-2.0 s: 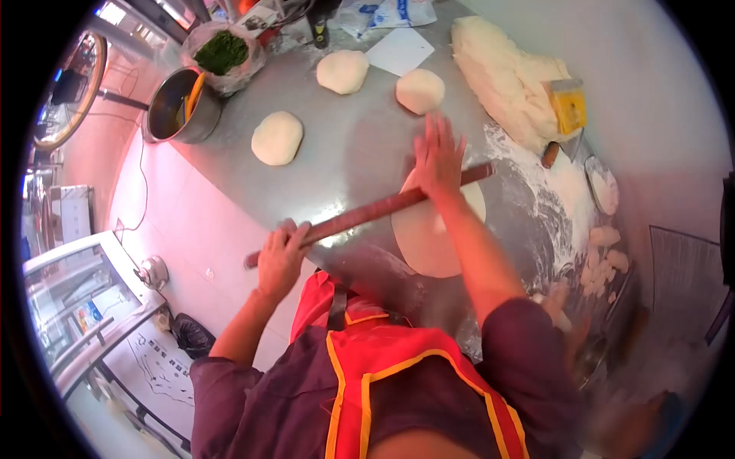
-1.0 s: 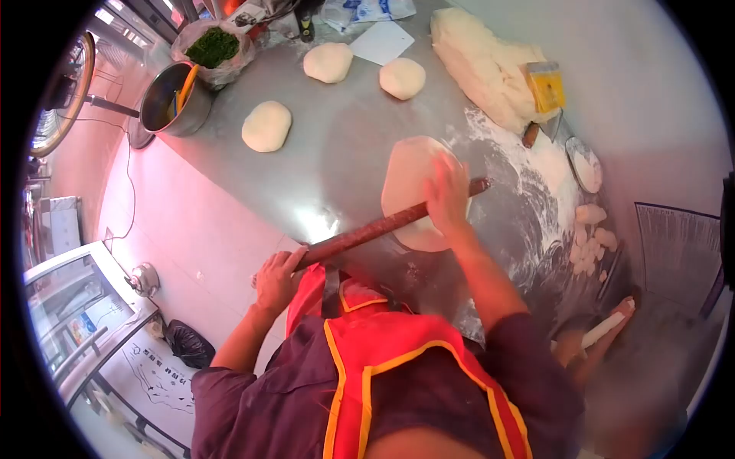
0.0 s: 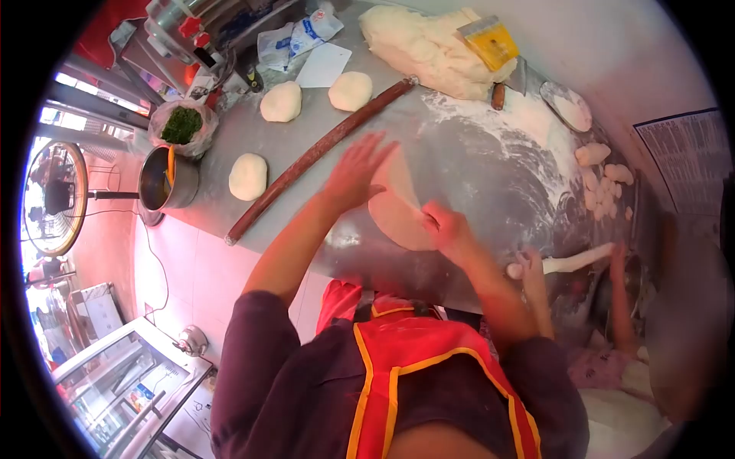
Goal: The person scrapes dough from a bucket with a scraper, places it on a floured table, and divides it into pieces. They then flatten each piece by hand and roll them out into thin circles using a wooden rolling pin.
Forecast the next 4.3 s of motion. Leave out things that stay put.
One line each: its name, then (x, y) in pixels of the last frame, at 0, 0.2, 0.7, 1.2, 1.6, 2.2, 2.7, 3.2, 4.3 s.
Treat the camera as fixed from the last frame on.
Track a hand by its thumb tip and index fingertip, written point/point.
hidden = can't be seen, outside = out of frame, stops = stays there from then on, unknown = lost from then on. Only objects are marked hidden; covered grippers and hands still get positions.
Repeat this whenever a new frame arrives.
long wooden rolling pin: (314, 153) (314, 153) (314, 153) (317, 151) (323, 174) (373, 188) (387, 227) (399, 261) (393, 252)
flat round of dough: (402, 201) (423, 204) (421, 174) (415, 202) (410, 193) stops
left hand: (377, 180)/(386, 150) (391, 171)/(393, 161) (384, 200)/(396, 191) (275, 202)/(261, 181) (281, 228)/(276, 221) (318, 175)/(300, 150) (334, 243)/(322, 216) (330, 285)/(327, 272) (345, 298)/(335, 288)
right hand: (427, 216)/(429, 210) (456, 198)/(460, 194) (461, 214)/(452, 206) (377, 194)/(395, 166) (448, 188)/(463, 163) (424, 132)/(431, 108) (443, 208)/(448, 182) (457, 262)/(466, 237) (433, 219)/(435, 194)

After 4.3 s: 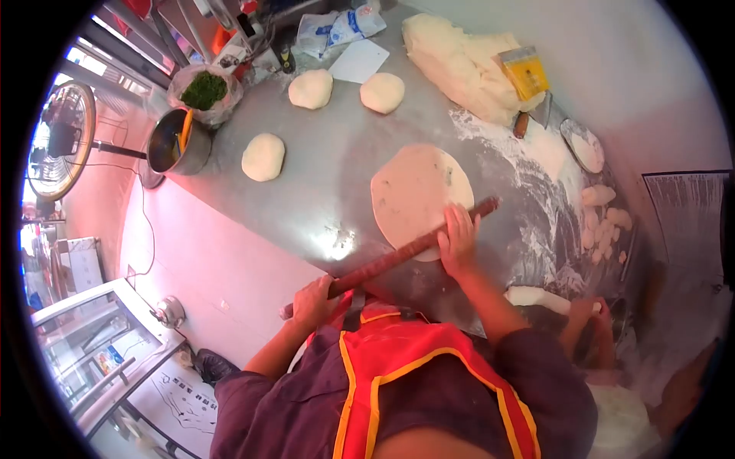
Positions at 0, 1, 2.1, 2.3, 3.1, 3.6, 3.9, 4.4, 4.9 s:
long wooden rolling pin: (393, 258) (328, 175) (328, 175) (328, 175) (328, 175) (328, 175) (317, 178) (375, 207) (411, 218)
flat round of dough: (421, 200) (350, 217) (445, 45) stops
round piece of dough: (382, 92) (382, 92) (379, 97) (385, 97) (433, 205) (429, 213) (460, 257) (429, 221) (429, 221)
left hand: (341, 296)/(333, 285) (388, 207)/(384, 201) (385, 86)/(365, 83) (396, 83)/(381, 81) (445, 208)/(448, 183) (389, 201)/(379, 171) (319, 208)/(307, 195) (368, 234)/(363, 217) (404, 193)/(400, 161)
right hand: (442, 233)/(449, 209) (358, 250)/(358, 235) (486, 138)/(505, 129) (439, 172)/(451, 147) (444, 206)/(461, 185) (430, 215)/(447, 190) (454, 260)/(476, 243) (457, 239)/(477, 218) (490, 243)/(507, 228)

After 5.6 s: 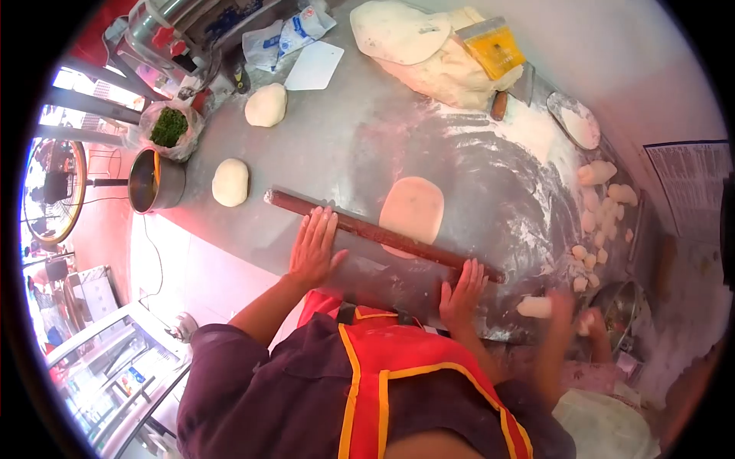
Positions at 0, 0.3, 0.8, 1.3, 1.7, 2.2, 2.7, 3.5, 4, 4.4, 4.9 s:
long wooden rolling pin: (386, 238) (408, 173) (388, 236) (372, 265) (372, 259) (392, 222) (432, 164) (384, 220) (384, 228) (370, 236) (362, 229)
round piece of dough: (411, 216) (411, 216) (413, 198) (394, 152) (387, 180) (423, 199) stops
left hand: (347, 241)/(337, 205) (376, 144)/(363, 115) (334, 253)/(337, 240) (325, 285)/(329, 267) (322, 272)/(326, 258) (358, 209)/(362, 183) (436, 121)/(425, 103) (362, 192)/(356, 156) (347, 217)/(344, 182) (308, 262)/(309, 240) (292, 258)/(297, 235)
right hand: (450, 274)/(473, 253) (476, 187)/(494, 170) (422, 182)/(432, 178) (385, 175)/(386, 164) (397, 177)/(409, 165) (464, 265)/(481, 250) (509, 191)/(528, 181) (463, 259)/(484, 242) (453, 271)/(473, 253) (425, 208)/(435, 181) (414, 195)/(418, 165)

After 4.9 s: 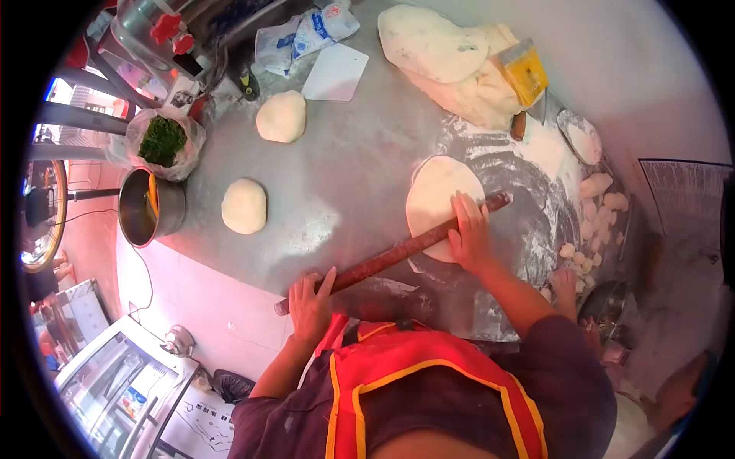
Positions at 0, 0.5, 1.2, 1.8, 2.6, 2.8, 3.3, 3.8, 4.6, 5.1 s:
long wooden rolling pin: (395, 254) (397, 260) (421, 291) (331, 184) (331, 184) (331, 184) (331, 184) (323, 183) (373, 241) (360, 208)
round piece of dough: (444, 208) (444, 208) (444, 208) (449, 218) (476, 171) (414, 225) (438, 254) (435, 252) (426, 225) (426, 225)
left hand: (323, 288)/(329, 265) (327, 298)/(331, 273) (366, 323)/(361, 309) (397, 218)/(402, 190) (440, 173)/(444, 170) (372, 244)/(383, 235) (394, 288)/(405, 266) (270, 249)/(263, 232) (298, 295)/(297, 270) (275, 272)/(273, 245)
right hand: (448, 220)/(455, 192) (453, 226)/(457, 197) (491, 258)/(505, 239) (478, 225)/(486, 221) (493, 212)/(489, 202) (444, 268)/(436, 257) (463, 277)/(468, 256) (437, 258)/(456, 230) (414, 176)/(419, 149) (391, 143)/(397, 116)

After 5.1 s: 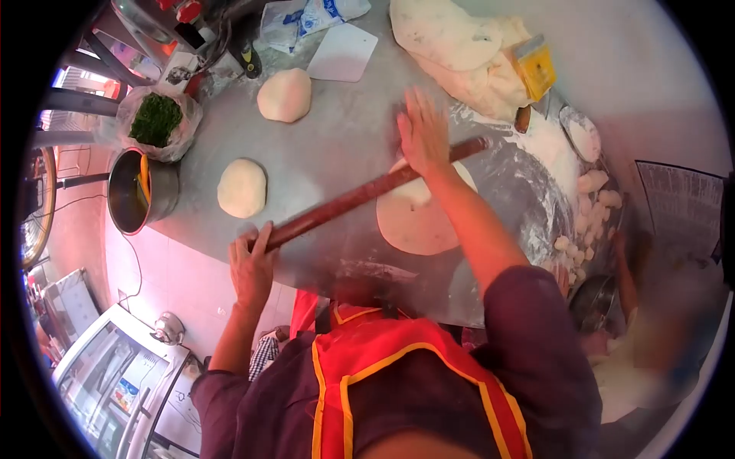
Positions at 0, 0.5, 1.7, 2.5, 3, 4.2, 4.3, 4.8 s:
long wooden rolling pin: (365, 193) (395, 242) (362, 259) (398, 274) (427, 259) (411, 278) (400, 275) (300, 206)
left hand: (274, 258)/(273, 230) (307, 291)/(308, 268) (293, 312)/(286, 293) (329, 327)/(323, 317) (377, 242)/(385, 217) (350, 257)/(361, 237) (327, 267)/(331, 252) (311, 247)/(300, 231)
right hand: (400, 128)/(407, 100) (430, 179)/(438, 150) (403, 215)/(401, 186) (417, 236)/(422, 208) (475, 297)/(485, 282) (460, 307)/(468, 293) (468, 284)/(476, 271) (470, 221)/(478, 215)

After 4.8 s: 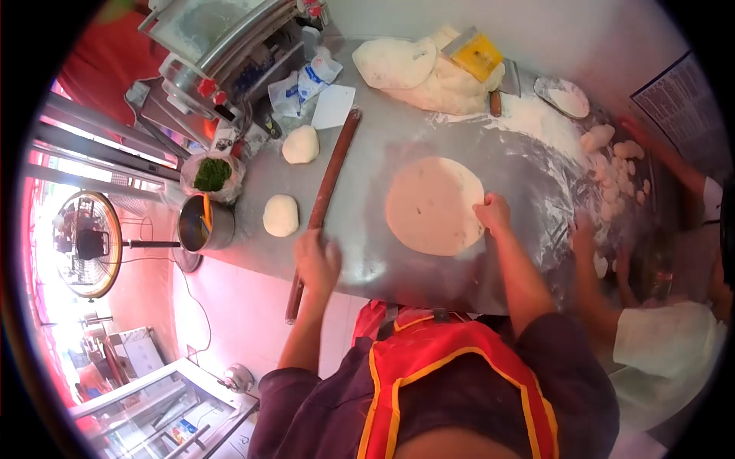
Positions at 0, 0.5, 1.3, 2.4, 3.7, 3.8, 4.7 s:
long wooden rolling pin: (318, 212) (338, 156) (338, 156) (338, 156) (338, 156) (310, 202) (411, 224)
round piece of dough: (435, 205) (344, 195) (396, 62) stops
round piece of dough: (301, 145) (301, 145) (305, 144) (450, 158) (452, 211) (469, 227) (426, 215)
left hand: (332, 244)/(320, 231) (368, 170)/(370, 158) (293, 139)/(283, 136) (441, 144)/(437, 142) (322, 235)/(303, 219) (301, 254)/(284, 244) (376, 234)/(367, 209)
right hand: (475, 206)/(483, 199) (421, 231)/(421, 215) (544, 149)/(560, 144) (493, 206)/(502, 189) (445, 225)/(450, 200) (462, 233)/(468, 210) (497, 241)/(504, 217)

